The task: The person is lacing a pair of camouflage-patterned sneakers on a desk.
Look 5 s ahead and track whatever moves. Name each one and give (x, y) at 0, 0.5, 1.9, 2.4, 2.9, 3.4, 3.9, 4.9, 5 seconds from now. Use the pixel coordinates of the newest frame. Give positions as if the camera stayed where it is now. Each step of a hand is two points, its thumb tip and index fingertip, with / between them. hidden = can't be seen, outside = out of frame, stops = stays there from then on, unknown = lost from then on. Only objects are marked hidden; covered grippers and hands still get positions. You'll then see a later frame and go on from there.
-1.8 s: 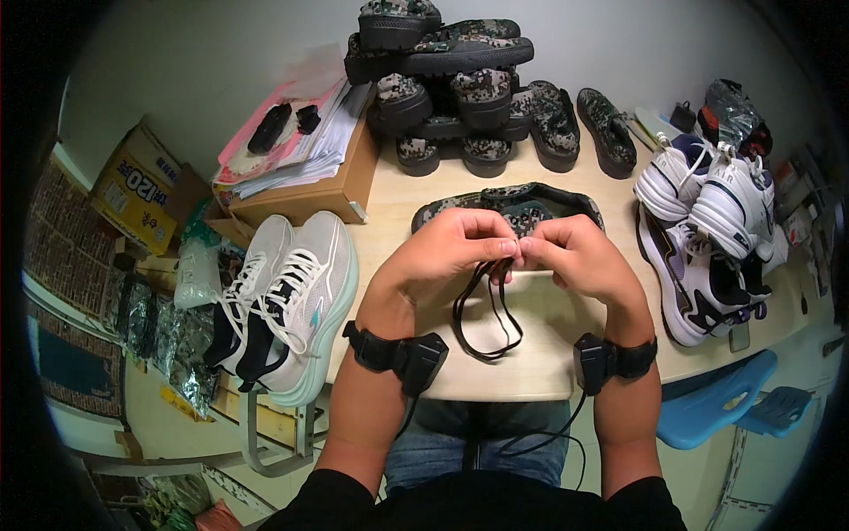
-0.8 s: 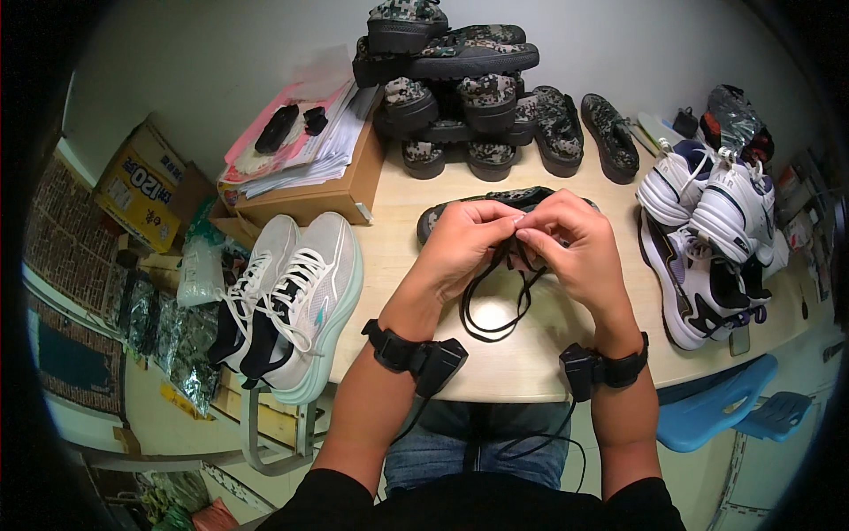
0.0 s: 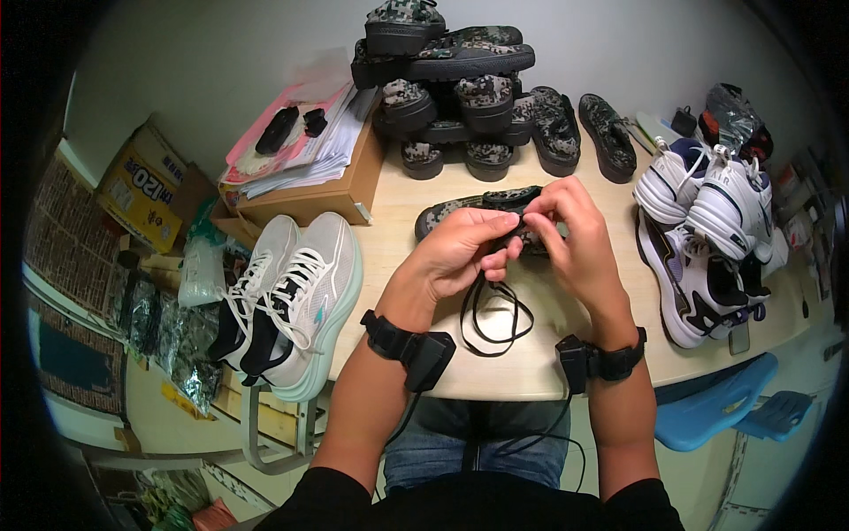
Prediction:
camouflage sneaker: (511, 210) (511, 210) (511, 210) (511, 210) (511, 210) (520, 228) (511, 223) (518, 227) (520, 226)
black shoelace: (495, 295) (485, 203) (448, 217) (453, 212) (576, 190) (576, 212) hidden hidden hidden
left hand: (511, 212)/(524, 231) (489, 197)/(476, 221) (414, 165)/(444, 173) (413, 165)/(447, 177) (505, 216)/(509, 192) (507, 217)/(510, 211) (519, 261)/(523, 240) (512, 231)/(506, 196) (511, 230)/(506, 197)
right hand: (533, 216)/(538, 210) (545, 199)/(545, 194) (496, 239)/(504, 235) (484, 237)/(489, 214) (610, 180)/(607, 172) (598, 206)/(600, 202) (564, 225)/(565, 210) (564, 199)/(562, 205) (566, 199)/(564, 203)

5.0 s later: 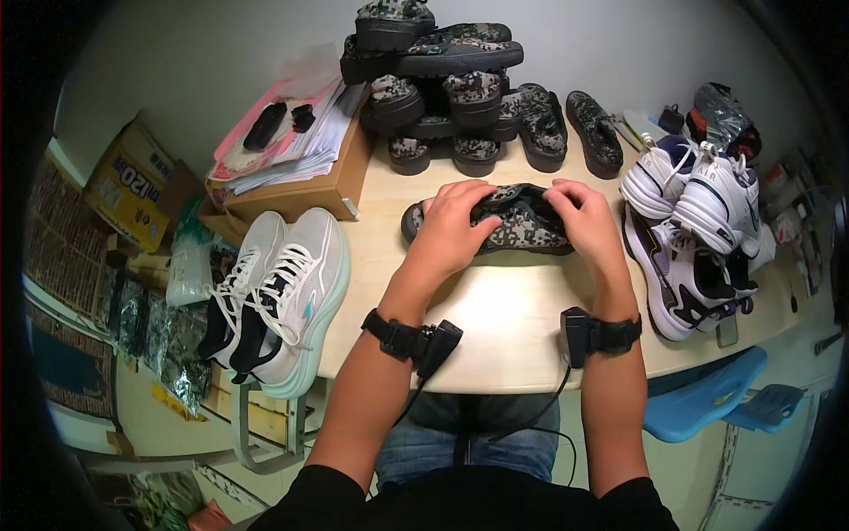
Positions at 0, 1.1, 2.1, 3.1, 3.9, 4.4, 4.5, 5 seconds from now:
camouflage sneaker: (507, 220) (494, 156) (600, 49) (566, 88) stops
camouflage sneaker: (393, 23) (393, 23) (393, 23) (393, 23) (393, 23) (393, 23) (395, 26) (505, 147)
black shoelace: hidden hidden outside outside outside outside outside (438, 59)
left hand: (498, 224)/(493, 192) (426, 157)/(420, 136) (428, 165)/(455, 161) (412, 189)/(426, 186) (419, 188)/(433, 185) (418, 190)/(435, 185) (419, 191)/(438, 184) (379, 166)/(429, 153)
right hand: (553, 193)/(551, 198) (557, 197)/(568, 165) (617, 109)/(622, 102) (592, 101)/(592, 96) (527, 136)/(545, 117) (392, 53)/outside (383, 63)/(431, 6) (616, 183)/(588, 129)

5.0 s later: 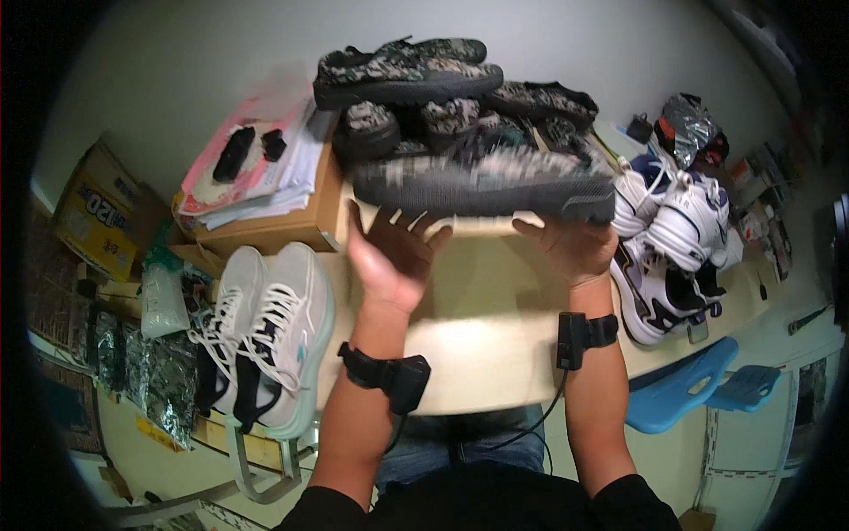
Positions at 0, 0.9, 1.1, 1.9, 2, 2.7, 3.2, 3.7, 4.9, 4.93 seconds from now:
camouflage sneaker: (484, 181) (468, 249) (463, 256) (473, 263) (473, 263) (472, 258) (464, 254) stops
black shoelace: (412, 83) (462, 224) (463, 228) (471, 238) (476, 238) (502, 228) (464, 234) (468, 239) stops
left hand: (355, 202)/(405, 185) (438, 218)/(429, 200) (433, 215)/(440, 197) (443, 211)/(453, 199) (443, 210)/(454, 197) (433, 207)/(443, 197) (427, 202)/(428, 188) (434, 207)/(426, 183) (439, 213)/(426, 182) (441, 214)/(428, 183)
right hand: (593, 213)/(565, 159) (506, 234)/(511, 229) (497, 246)/(500, 243) (500, 238)/(498, 233) (501, 237)/(499, 233) (615, 206)/(610, 196) (559, 212)/(579, 179) (523, 225)/(513, 209) (505, 237)/(484, 235) (506, 236)/(485, 236)

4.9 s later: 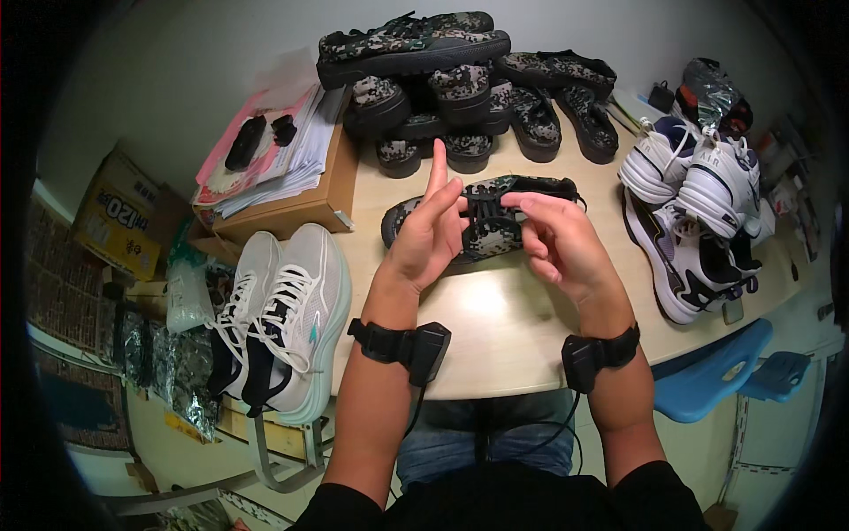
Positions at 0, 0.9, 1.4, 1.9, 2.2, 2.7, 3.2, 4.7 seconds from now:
black shoelace: (486, 210) (496, 203) (510, 189) (509, 207) (490, 216) (501, 209) (514, 201) (531, 203)
left hand: (456, 180)/(445, 155) (454, 173)/(442, 153) (436, 170)/(430, 153) (435, 169)/(429, 155) (448, 179)/(443, 152) (442, 168)/(435, 154) (433, 167)/(428, 151) (459, 177)/(451, 151)
right hand: (528, 203)/(506, 204) (544, 193)/(530, 197) (627, 172)/(585, 162) (580, 182)/(571, 202) (498, 232)/(499, 217) (553, 189)/(535, 193) (619, 166)/(604, 171) (652, 165)/(617, 141)

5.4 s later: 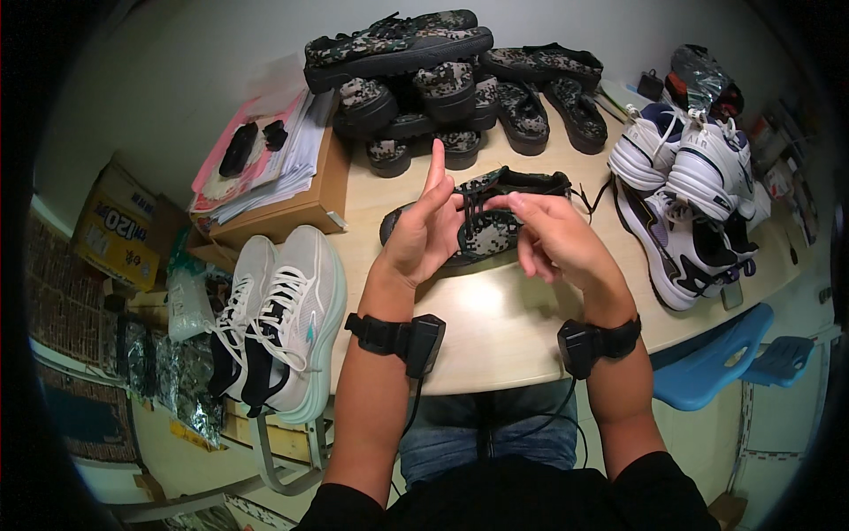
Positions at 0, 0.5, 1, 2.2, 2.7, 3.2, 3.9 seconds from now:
black shoelace: (475, 207) (488, 201) (518, 196) (477, 210) (512, 189) (518, 191) (498, 205)
left hand: (446, 173)/(440, 150) (442, 171)/(440, 149) (432, 166)/(434, 149) (440, 169)/(439, 152) (432, 164)/(437, 152) (431, 163)/(437, 151) (436, 171)/(450, 170)
right hand: (514, 194)/(489, 211) (559, 176)/(505, 202) (641, 152)/(603, 131) (531, 181)/(487, 210) (637, 147)/(584, 137) (643, 155)/(637, 147) (568, 160)/(545, 170)

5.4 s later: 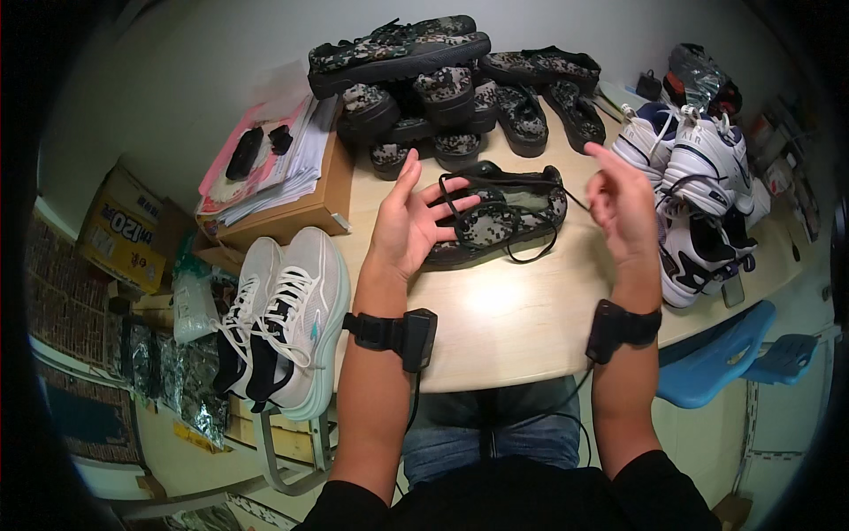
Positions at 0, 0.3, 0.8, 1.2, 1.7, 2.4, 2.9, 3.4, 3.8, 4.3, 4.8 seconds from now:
black shoelace: (478, 215) (451, 208) (443, 224) (501, 204) (430, 210) (440, 200) (441, 173) (450, 160) (436, 164) (405, 131) (391, 135)
left hand: (414, 161)/(417, 152) (402, 166)/(420, 155) (381, 169)/(398, 154) (480, 228)/(484, 219) (398, 168)/(411, 166) (430, 172)/(436, 175) (444, 147)/(443, 150) (442, 139)/(443, 152) (427, 125)/(433, 130) (357, 86)/(368, 83) (317, 97)/(329, 95)
right hand: (611, 156)/(589, 143) (520, 199)/(508, 199) (483, 274)/(466, 272) (546, 191)/(518, 182) (469, 266)/(462, 269) (526, 185)/(506, 189) (470, 158)/(472, 164) (456, 130)/(454, 144) (452, 176)/(463, 186) (440, 161)/(444, 182) (440, 147)/(442, 171)

